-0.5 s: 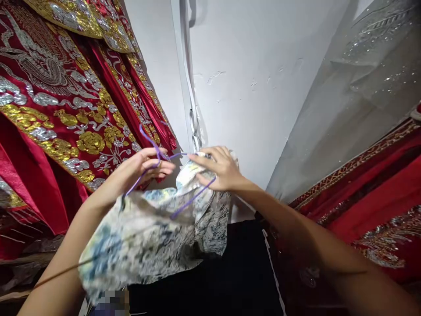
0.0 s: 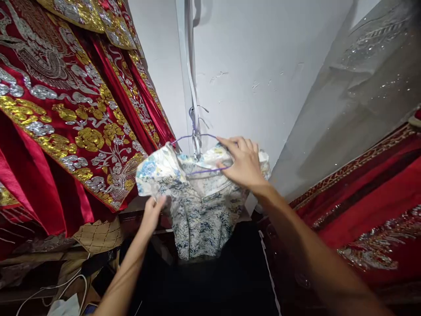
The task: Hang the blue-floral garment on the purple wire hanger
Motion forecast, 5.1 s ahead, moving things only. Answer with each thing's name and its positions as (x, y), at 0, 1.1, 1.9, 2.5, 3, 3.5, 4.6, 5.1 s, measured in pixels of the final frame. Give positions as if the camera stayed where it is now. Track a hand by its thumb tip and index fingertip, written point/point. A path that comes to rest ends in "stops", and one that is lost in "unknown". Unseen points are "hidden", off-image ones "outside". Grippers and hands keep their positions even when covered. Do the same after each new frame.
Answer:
blue-floral white garment: (201, 197) (189, 191) (190, 190) (194, 185) (199, 195) (218, 205) (190, 200) (206, 193)
right hand: (221, 158)/(219, 136) (195, 217)/(197, 231) (201, 151)/(200, 163) (196, 177)/(197, 187) (207, 219)/(207, 231) (213, 203)/(206, 217) (221, 169)/(222, 174) (243, 162)/(250, 140)

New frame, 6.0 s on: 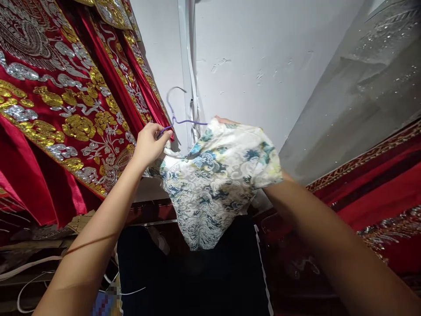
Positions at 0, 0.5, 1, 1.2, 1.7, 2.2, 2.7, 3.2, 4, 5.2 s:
blue-floral white garment: (210, 180) (171, 247) (178, 187) (189, 179) (191, 190) (188, 190) (197, 183) (197, 182) (186, 183) (200, 229)
purple wire hanger: (178, 125) (153, 154) (215, 135) (214, 127) (201, 144) stops
left hand: (171, 133)/(167, 136) (170, 151)/(168, 145) (142, 153)/(156, 158) (159, 187)/(169, 186) (179, 225)/(178, 216) (186, 228)/(177, 216) (198, 223)/(198, 217) (206, 228)/(206, 234) unknown
right hand: (221, 135)/(217, 121) (186, 183)/(178, 145) (225, 171)/(236, 134) (232, 159)/(235, 126) (212, 207)/(210, 210) (201, 211)/(203, 223) (197, 222)/(198, 231) (211, 147)/(208, 151) (202, 193)/(205, 201) unknown

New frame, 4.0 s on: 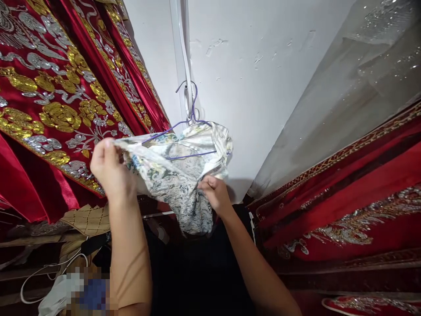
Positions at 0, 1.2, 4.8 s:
blue-floral white garment: (183, 174) (198, 218) (174, 168)
purple wire hanger: (189, 133) (189, 133) (186, 109)

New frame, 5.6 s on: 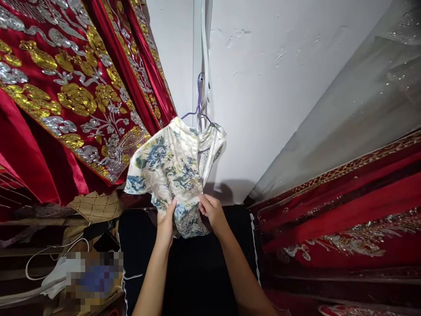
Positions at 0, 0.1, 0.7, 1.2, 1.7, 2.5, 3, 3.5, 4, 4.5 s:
blue-floral white garment: (179, 174) (182, 174) (201, 169) (197, 165) (195, 167) (199, 176) (189, 166) (202, 188) (205, 215) (197, 195)
left hand: (173, 201)/(170, 195) (171, 204)/(159, 199) (201, 210)/(204, 213) (199, 213)/(202, 216) (201, 201)/(202, 201) (193, 145)/(191, 132) (132, 162)/(139, 161) (174, 182)/(176, 183) (191, 184)/(199, 183) (179, 210)/(176, 204)
right hand: (200, 194)/(201, 207) (202, 197)/(203, 210) (202, 186)/(204, 195) (201, 171)/(202, 178) (201, 200)/(202, 211) (200, 134)/(199, 145) (198, 180)/(199, 191) (215, 202)/(217, 212) (199, 202)/(197, 202) (218, 151)/(211, 147)

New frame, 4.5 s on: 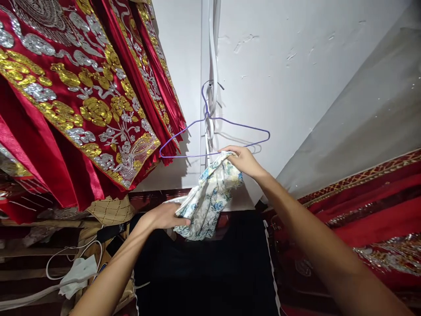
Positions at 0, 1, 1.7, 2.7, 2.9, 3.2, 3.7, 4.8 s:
blue-floral white garment: (207, 200) (202, 191) (210, 186) (224, 167) (207, 202) (160, 245) (196, 185) (193, 177)
purple wire hanger: (210, 134) (214, 135) (212, 128) (203, 108) (165, 140) (139, 172) (229, 132) (222, 127)
left hand: (189, 215)/(185, 209) (163, 177)/(162, 181) (176, 141)/(179, 136) (178, 126)/(175, 128) (170, 122)/(167, 142) (147, 133)/(174, 151) unknown
right hand: (227, 155)/(220, 151) (237, 159)/(228, 155) (254, 152)/(264, 126) (258, 108)/(235, 118) (188, 155)/(184, 166) (191, 173)/(184, 152) (243, 163)/(258, 134) (214, 190)/(215, 199)

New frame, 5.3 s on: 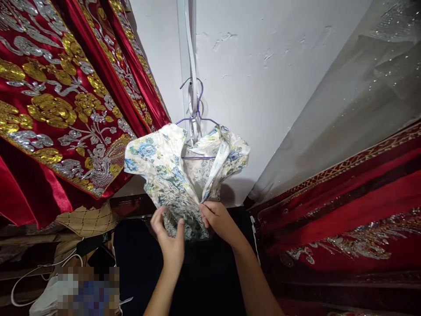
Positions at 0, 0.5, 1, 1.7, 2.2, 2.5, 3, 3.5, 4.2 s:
blue-floral white garment: (186, 176) (204, 169) (196, 168) (192, 171) (204, 186) (214, 200) (207, 216) (186, 197) (198, 186)
purple wire hanger: (197, 132) (197, 132) (197, 132) (197, 132) (197, 132) (197, 132) (197, 132) (197, 132) (215, 129)
left hand: (180, 217)/(165, 207) (205, 211)/(204, 215) (204, 190)/(205, 183) (128, 157)/(129, 153) (162, 191)/(164, 190) (208, 205)/(212, 213) (192, 213)/(188, 226) (159, 201)/(155, 203) (168, 140)/(178, 134)
right hand: (199, 205)/(204, 221) (207, 178)/(204, 183) (210, 141)/(207, 147) (208, 190)/(208, 199) (214, 221)/(217, 231) (218, 192)/(211, 207) (206, 195)/(202, 193) (220, 160)/(215, 159) (238, 162)/(246, 136)

